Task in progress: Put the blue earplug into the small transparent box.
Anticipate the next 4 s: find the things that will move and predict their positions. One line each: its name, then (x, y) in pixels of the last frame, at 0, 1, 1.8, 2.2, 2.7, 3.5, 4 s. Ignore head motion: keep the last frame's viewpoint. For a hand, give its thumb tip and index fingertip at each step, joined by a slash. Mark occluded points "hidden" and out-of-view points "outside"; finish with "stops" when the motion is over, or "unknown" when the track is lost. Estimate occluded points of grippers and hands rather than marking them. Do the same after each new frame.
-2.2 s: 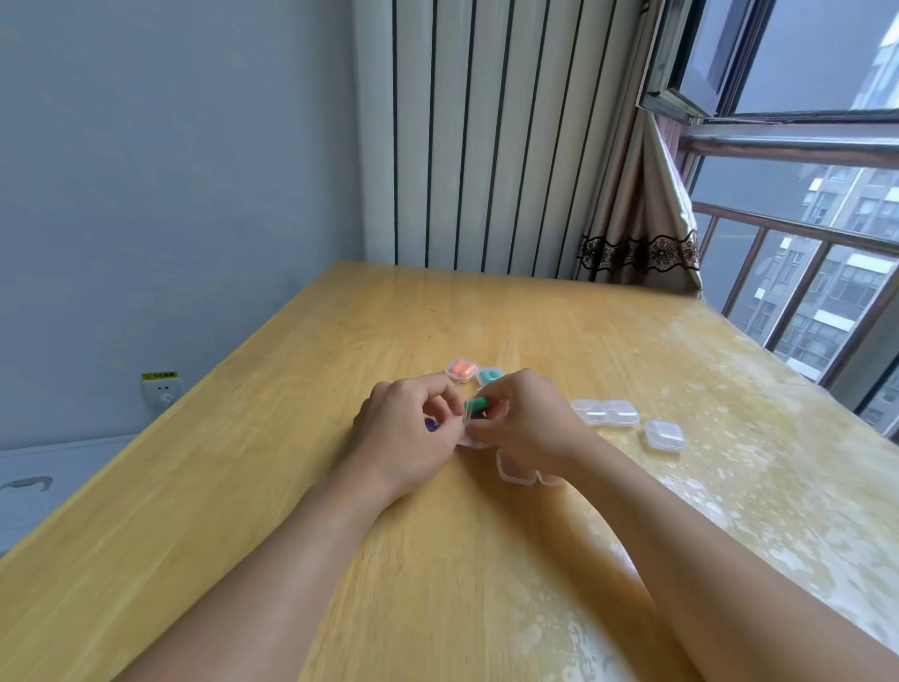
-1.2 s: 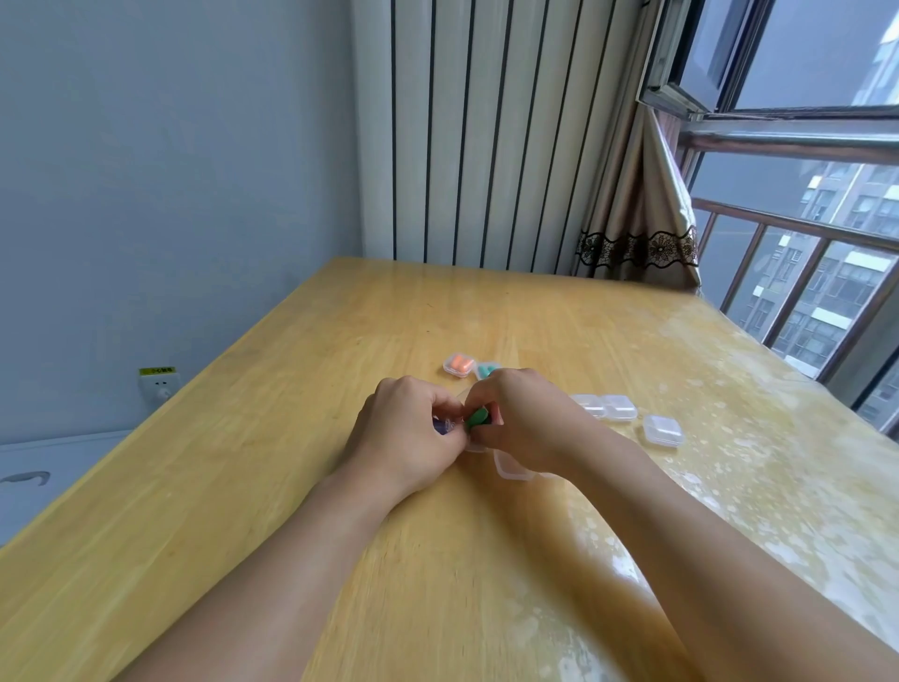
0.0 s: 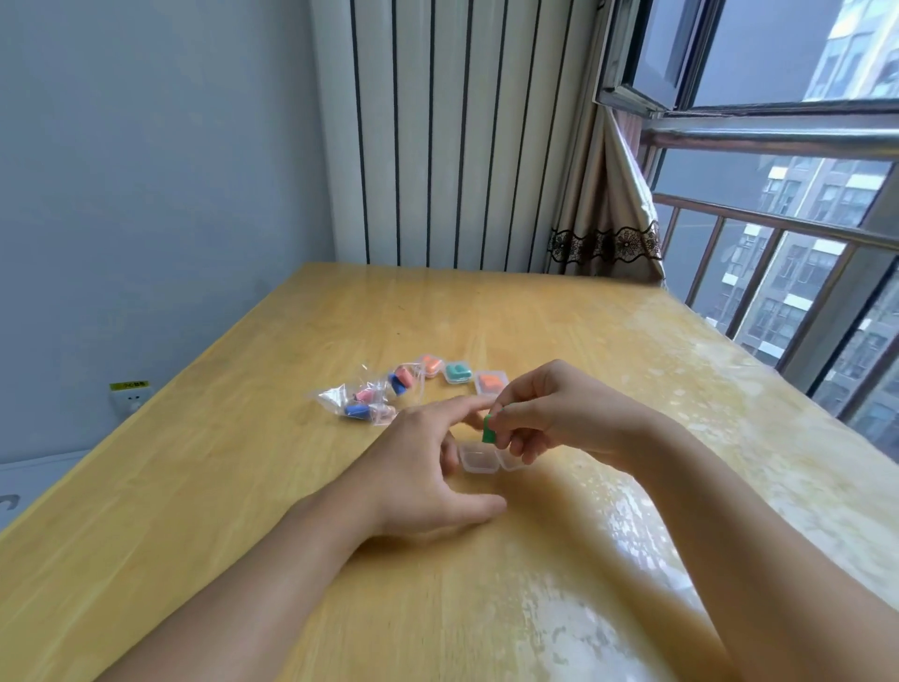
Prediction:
small transparent box: (490, 457) (500, 465) (504, 468) (505, 463) (504, 456) (476, 401) (537, 380)
green earplug: (489, 432) (500, 472) (513, 470) (513, 470) (514, 463) (486, 403) (544, 380)
green earplug: (490, 420) hidden (497, 464) (499, 460) (498, 460) (477, 401) (532, 379)
left hand: (508, 504)/(506, 400) (509, 486)/(496, 452) (514, 480)/(497, 454) (510, 476)/(494, 435) (508, 478)/(486, 399) (476, 403)/(469, 394) (432, 398)/(419, 362)
right hand: (497, 428)/(497, 437) (493, 457)/(511, 467) (514, 458)/(504, 462) (511, 454)/(517, 448) (517, 439)/(514, 428) (467, 414)/(465, 396) (546, 395)/(537, 380)

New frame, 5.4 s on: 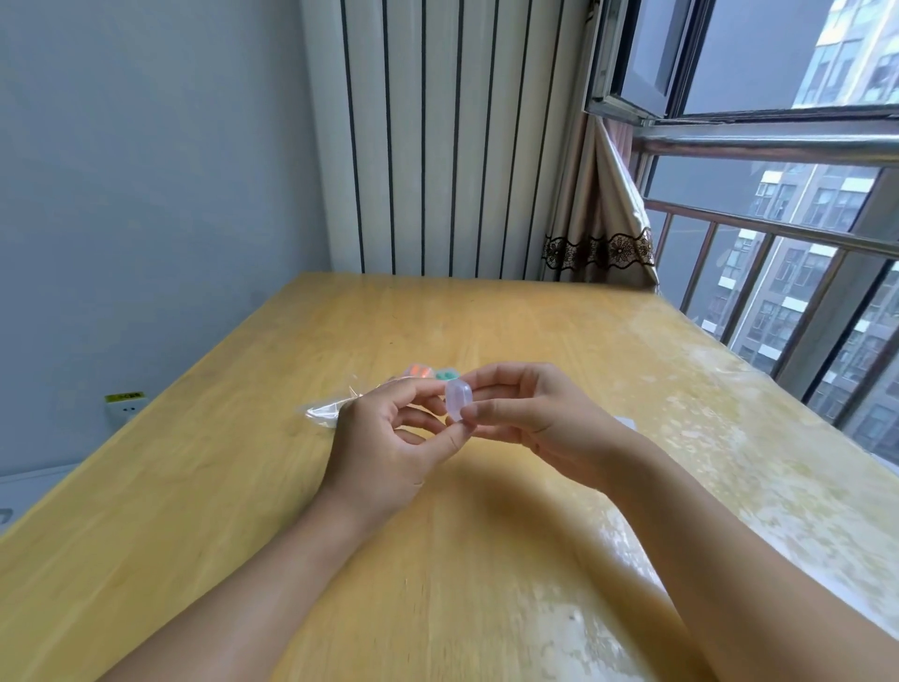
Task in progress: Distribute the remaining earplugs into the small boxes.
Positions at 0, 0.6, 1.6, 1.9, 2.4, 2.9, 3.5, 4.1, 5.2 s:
clear plastic bag: (334, 409) (334, 409) (334, 409) (334, 409) (384, 413) (421, 438) (421, 439) (427, 434) (436, 421)
small transparent box: (458, 399) (463, 436) (461, 451) (471, 453) (461, 475) stops
blue earplug: (389, 396) (389, 396) (389, 396) (389, 396) (400, 407) (441, 427) (446, 420) (451, 414) hidden
blue earplug: (346, 422) (346, 422) (346, 422) (346, 422) (364, 429) (423, 460) (424, 458) (420, 450) (424, 434)
pink earplug: (355, 407) (355, 407) (355, 407) (355, 407) (388, 425) (420, 443) (417, 444) hidden hidden
left hand: (480, 427)/(463, 391) (474, 450)/(476, 438) (459, 452)/(470, 443) (473, 462)/(447, 471) (425, 440)/(390, 398) (408, 463)/(437, 430) (434, 472)/(424, 460) (433, 458)/(425, 455) (426, 450)/(411, 439)
right hand: (466, 416)/(455, 396) (467, 438)/(466, 446) (501, 430)/(492, 441) (502, 425)/(484, 428) (437, 421)/(427, 407) (448, 428)/(459, 420) (452, 431)/(448, 421) (452, 424)/(460, 419) (460, 427)/(456, 444)

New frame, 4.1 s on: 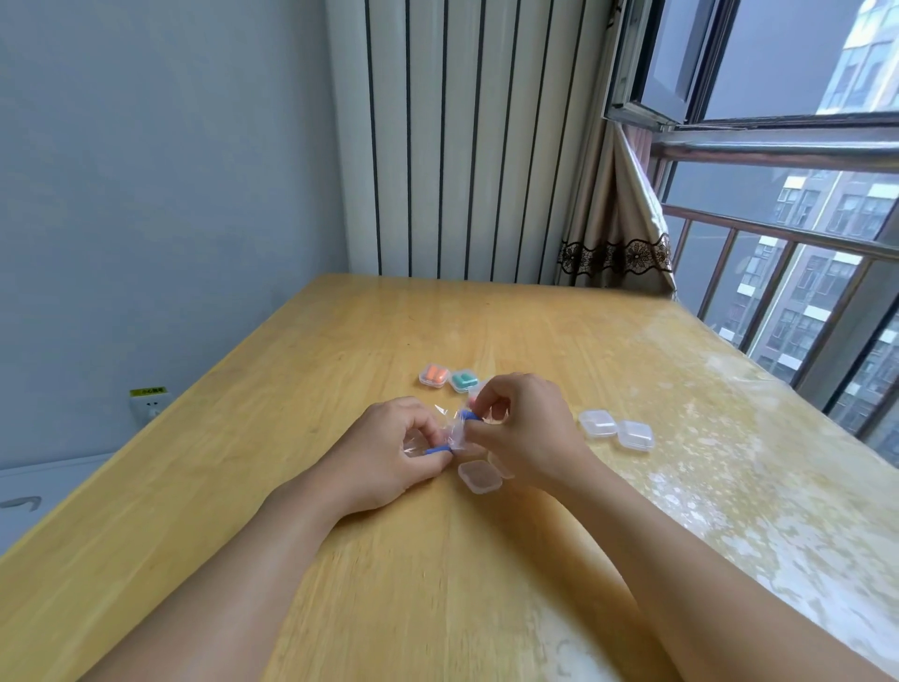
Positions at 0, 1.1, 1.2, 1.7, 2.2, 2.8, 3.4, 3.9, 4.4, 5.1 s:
clear plastic bag: (447, 433) (455, 421) (454, 421) (461, 421) (463, 420) (456, 414) (454, 417) (442, 406) stops
blue earplug: (469, 415) hidden hidden (480, 429) (485, 429) (494, 417) (491, 472) stops
blue earplug: (438, 449) (442, 434) (440, 432) (453, 431) (453, 426) (463, 425) hidden hidden (498, 442) (487, 478)
pink earplug: hidden hidden hidden hidden hidden (441, 425) (438, 414) (437, 403) stops
left hand: (450, 457)/(443, 454) (443, 449)/(429, 438) (441, 444)/(427, 437) (446, 447)/(443, 439) (437, 436)/(441, 427) (432, 425)/(443, 419) (500, 500)/(479, 434) (489, 489)/(470, 478) (479, 484)/(468, 469) (471, 485)/(469, 468)
right hand: (469, 424)/(477, 420) (478, 428)/(473, 444) (476, 431)/(471, 446) (464, 438)/(456, 435) (469, 440)/(465, 439) (476, 429)/(470, 431) (503, 477)/(504, 469) (506, 478)/(504, 465) (515, 448)/(487, 442) (493, 483)/(488, 462)

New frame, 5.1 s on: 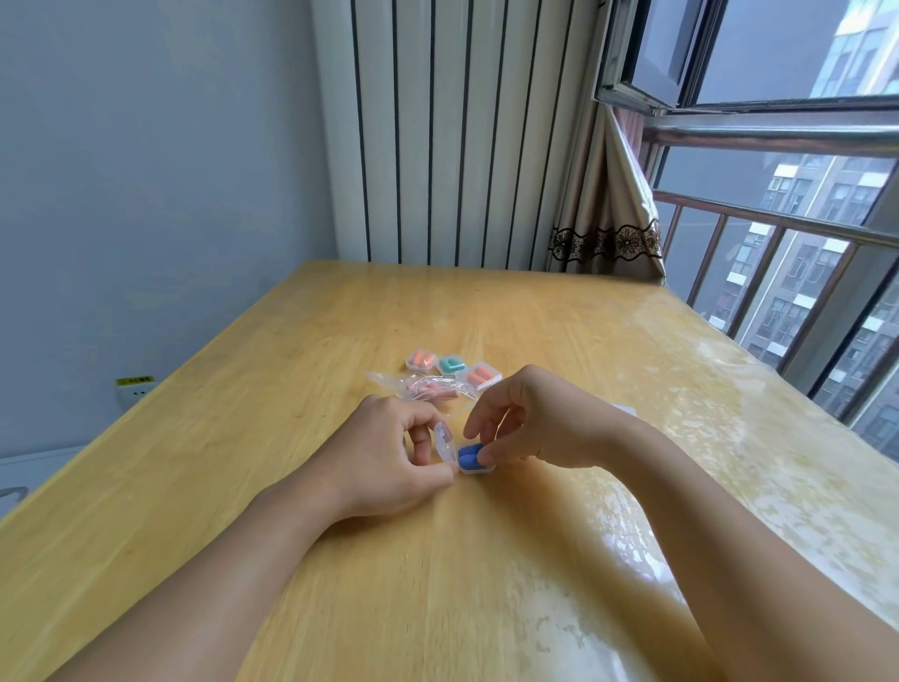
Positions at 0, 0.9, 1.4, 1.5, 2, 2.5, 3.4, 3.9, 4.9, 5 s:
clear plastic bag: (423, 387) (423, 387) (423, 387) (423, 387) (429, 406) (430, 419) (420, 385) stops
small transparent box: (464, 454) (456, 438) (492, 387) (511, 397) (506, 411) stops
small transparent box: (582, 405) (582, 405) (582, 405) (582, 405) (582, 405) (582, 405) (503, 402) (455, 400) stops
blue earplug: (471, 451) (460, 434) (487, 389) (505, 398) (505, 408) stops
blue earplug: (472, 461) (456, 444) (498, 389) (517, 397) (507, 414) stops
pink earplug: (420, 387) (420, 387) (420, 387) (420, 387) (429, 403) hidden hidden hidden hidden hidden
left hand: (455, 468)/(453, 451) (467, 450)/(479, 442) (446, 406)/(433, 374) (434, 407)/(402, 360) (411, 394)/(399, 425) (442, 416)/(424, 429) (437, 398)/(433, 364) (460, 401)/(458, 394) (457, 407)/(465, 412) (460, 415)/(464, 419)
right hand: (477, 466)/(472, 445) (472, 445)/(466, 422) (494, 405)/(499, 389) (517, 411)/(518, 395) (493, 416)/(491, 394) (454, 412)/(465, 417) (538, 385)/(542, 368) (453, 383)/(449, 391) (456, 403)/(456, 378) (458, 412)/(453, 384)

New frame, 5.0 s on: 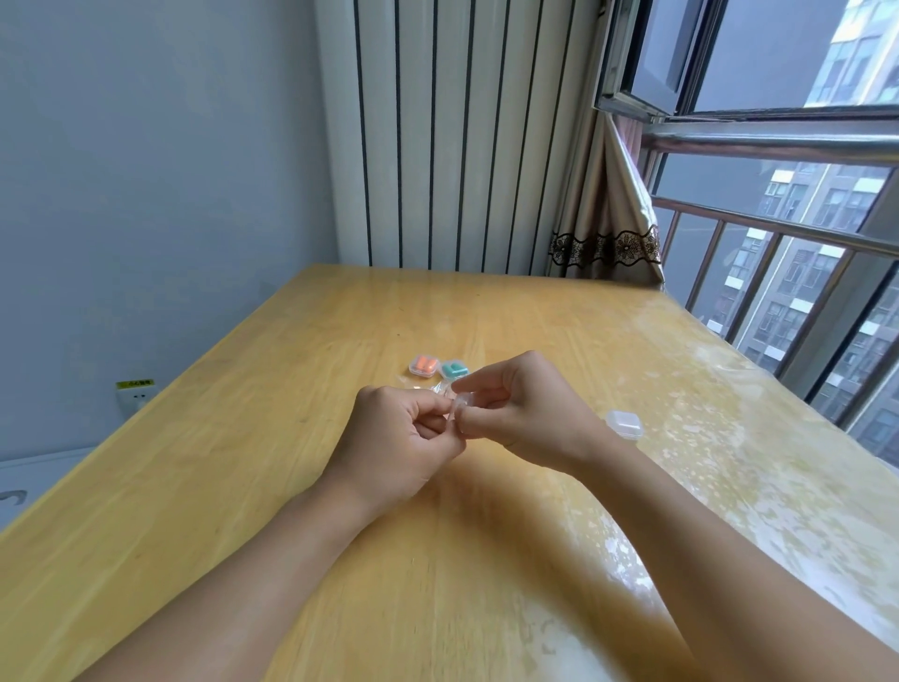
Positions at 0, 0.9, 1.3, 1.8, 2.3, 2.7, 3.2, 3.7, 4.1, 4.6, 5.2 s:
clear plastic bag: (438, 389) (438, 389) (438, 389) (438, 389) (438, 389) (438, 389) (438, 389) (438, 389) (445, 413) (459, 421) (454, 425)
small transparent box: (458, 408) (448, 394) (455, 409) (459, 414) (461, 408) (466, 433) (453, 441) (515, 485) stops
pink earplug: (449, 410) (449, 410) (449, 410) (449, 410) (449, 410) (449, 410) (449, 410) (449, 410) (455, 419) (463, 430) (467, 434)
pink earplug: hidden hidden hidden hidden hidden hidden hidden (426, 396) (431, 407) (436, 420) (443, 435)
left hand: (465, 420)/(469, 424) (449, 395)/(473, 394) (477, 415)/(484, 406) (475, 415)/(480, 386) (466, 411)/(471, 446) (473, 435)/(456, 468) (426, 418)/(429, 451) (414, 400)/(406, 369) (436, 453)/(462, 424) (443, 425)/(466, 425) (462, 454)/(457, 431)
right hand: (462, 416)/(457, 389) (455, 401)/(441, 388) (465, 407)/(450, 402) (468, 419)/(445, 417) (476, 416)/(470, 423) (468, 434)/(466, 443) (462, 448)/(443, 426) (478, 380)/(473, 385) (459, 413)/(441, 424) (472, 417)/(492, 424) (483, 422)/(485, 420)

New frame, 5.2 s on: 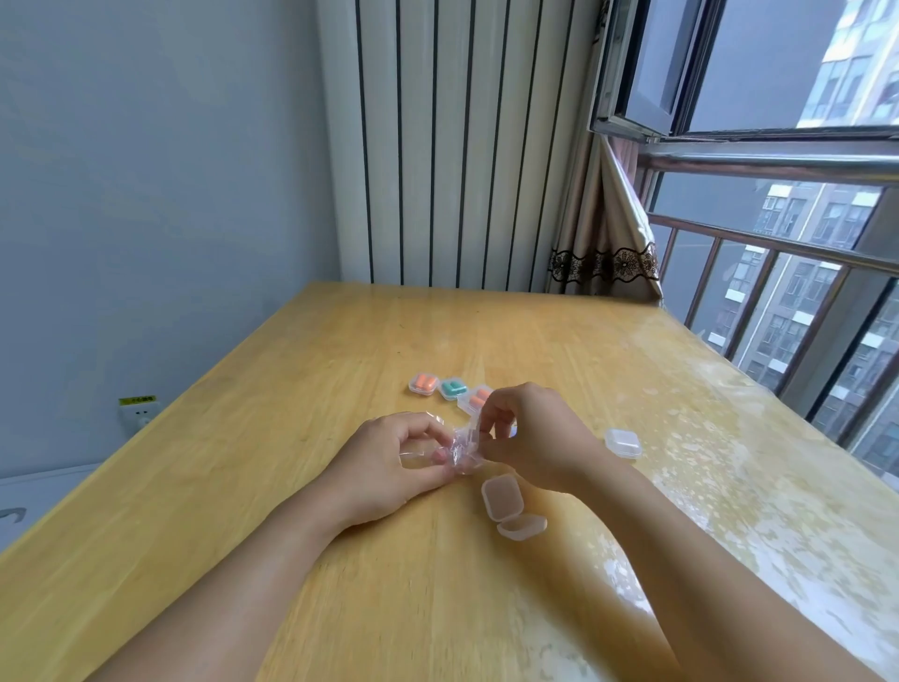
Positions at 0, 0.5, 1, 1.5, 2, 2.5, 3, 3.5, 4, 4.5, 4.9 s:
clear plastic bag: (449, 447) (442, 448) (444, 446) (442, 433) (433, 413) stops
small transparent box: (511, 508) (511, 508) (511, 508) (511, 508) (506, 510) (455, 442) (476, 440) (473, 454) (454, 447) (456, 455) (470, 443)
pink earplug: (462, 456) (456, 453) (449, 457) (467, 412) (492, 452) (458, 422) (465, 435) (472, 448) (454, 460) (452, 456) (474, 454)
pink earplug: (441, 454) (437, 449) (433, 454) (443, 437) (443, 426) (443, 426) (443, 426) (443, 426) hidden hidden hidden
left hand: (460, 473)/(455, 450) (447, 466)/(440, 459) (443, 437)/(432, 452) (441, 429)/(433, 428) (499, 500)/(483, 500) (458, 423)/(437, 427) (473, 421)/(489, 442) (467, 436)/(480, 462) (469, 423)/(474, 418) (449, 415)/(475, 418) (468, 424)/(490, 408)
right hand: (481, 441)/(484, 439) (462, 455)/(463, 447) (454, 462)/(459, 449) (462, 417)/(478, 422) (500, 461)/(499, 460) (470, 426)/(466, 421) (474, 427)/(465, 429) (478, 435)/(475, 431) (471, 422)/(479, 411) (451, 455)/(476, 445) (470, 443)/(479, 431)

